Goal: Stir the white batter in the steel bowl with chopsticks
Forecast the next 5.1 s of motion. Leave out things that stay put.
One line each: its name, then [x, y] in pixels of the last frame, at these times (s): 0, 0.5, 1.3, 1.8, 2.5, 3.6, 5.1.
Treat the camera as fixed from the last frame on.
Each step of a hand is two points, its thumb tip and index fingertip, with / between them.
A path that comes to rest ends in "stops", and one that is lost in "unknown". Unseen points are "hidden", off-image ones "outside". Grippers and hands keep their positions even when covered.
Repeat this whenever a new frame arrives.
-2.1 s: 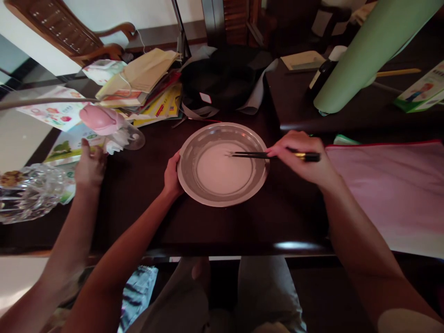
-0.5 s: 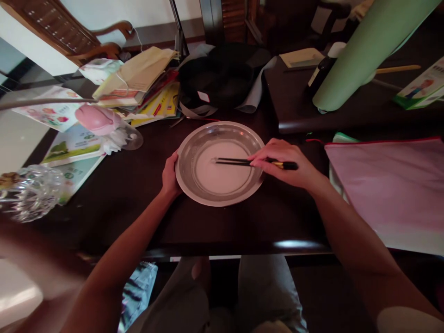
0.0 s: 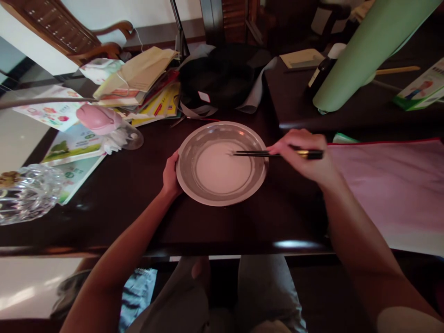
pair of black chopsticks with gold bands: [278, 154] [297, 156] [296, 157] [287, 168] [287, 153] [256, 167] [287, 164]
right hand: [274, 150]/[270, 160] [281, 146]/[277, 160] [279, 149]/[276, 163] [274, 156]/[272, 170] [277, 148]/[273, 159] [261, 166]/[259, 170] [274, 154]/[272, 166]

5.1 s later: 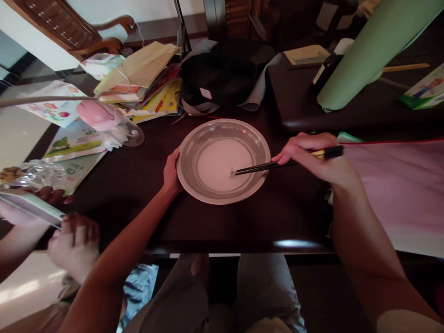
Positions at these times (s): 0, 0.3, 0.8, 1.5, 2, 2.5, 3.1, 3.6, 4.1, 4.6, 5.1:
pair of black chopsticks with gold bands: [289, 162] [295, 151] [297, 159] [280, 153] [299, 154] [288, 164] [266, 156] [293, 152] [300, 155] [279, 166] [259, 165]
right hand: [276, 152]/[274, 164] [282, 144]/[277, 157] [283, 147]/[277, 163] [275, 149]/[270, 158] [284, 143]/[279, 158] [277, 153]/[273, 166] [269, 156]/[266, 162] [282, 145]/[278, 158] [284, 144]/[281, 160] [274, 157]/[271, 168] [265, 163]/[261, 168]

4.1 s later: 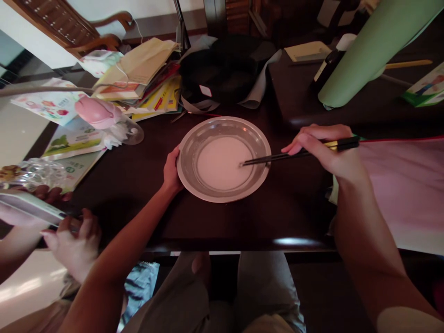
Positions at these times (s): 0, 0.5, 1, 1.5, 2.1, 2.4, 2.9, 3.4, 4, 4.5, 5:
pair of black chopsticks with gold bands: [301, 153] [280, 163] [260, 163] [259, 160] [305, 152] [273, 151] [291, 149] [301, 151] [266, 167] [262, 161] [269, 154]
right hand: [285, 142]/[281, 157] [274, 155]/[271, 166] [265, 160]/[261, 166] [264, 160]/[260, 165] [289, 140]/[282, 157] [273, 151]/[268, 158] [282, 142]/[277, 156] [286, 140]/[283, 157] [267, 161]/[265, 170] [266, 159]/[263, 165] [270, 154]/[266, 160]

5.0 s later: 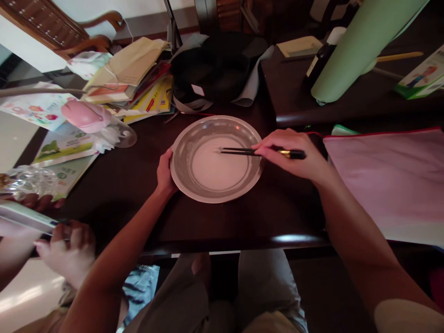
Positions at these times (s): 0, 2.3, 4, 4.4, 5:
pair of black chopsticks with gold bands: [263, 153] [287, 155] [287, 150] [280, 150] [274, 161]
left hand: [172, 147]/[180, 148] [45, 235]/[71, 240] [44, 231]/[68, 234] [117, 164]/[130, 162] [172, 147]/[182, 152]
right hand: [263, 153]/[260, 159] [276, 144]/[274, 159] [278, 144]/[275, 155] [275, 146]/[271, 155] [270, 152]/[267, 163]

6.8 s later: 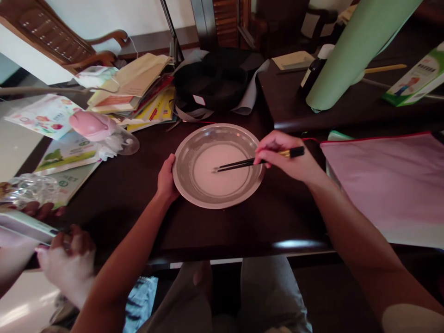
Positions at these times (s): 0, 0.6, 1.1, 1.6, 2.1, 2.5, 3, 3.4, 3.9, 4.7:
pair of black chopsticks with gold bands: [261, 160] [270, 147] [264, 153] [259, 152] [276, 142] [267, 143] [277, 142] [274, 143] [282, 143] [278, 144]
right hand: [260, 152]/[262, 153] [271, 138]/[281, 137] [270, 138]/[272, 144] [264, 142]/[265, 145] [277, 131]/[281, 138] [271, 135]/[271, 140] [279, 130]/[277, 140] [277, 132]/[273, 141] [283, 129]/[281, 141] [278, 132]/[271, 144]

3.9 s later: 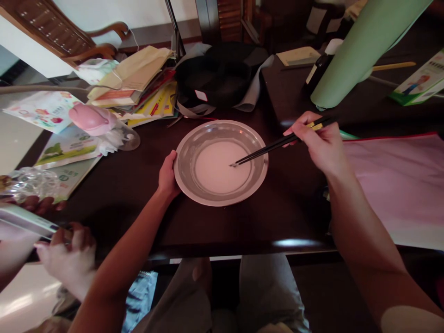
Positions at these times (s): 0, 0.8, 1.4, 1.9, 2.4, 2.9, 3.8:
pair of black chopsticks with gold bands: [286, 141] [281, 141] [263, 154] [263, 151] [281, 144] [283, 151] [269, 158]
right hand: [287, 125]/[284, 138] [282, 128]/[274, 141] [266, 144]/[264, 153] [267, 143]/[267, 152] [278, 134]/[276, 148] [278, 137]/[276, 152] [267, 146]/[271, 157]

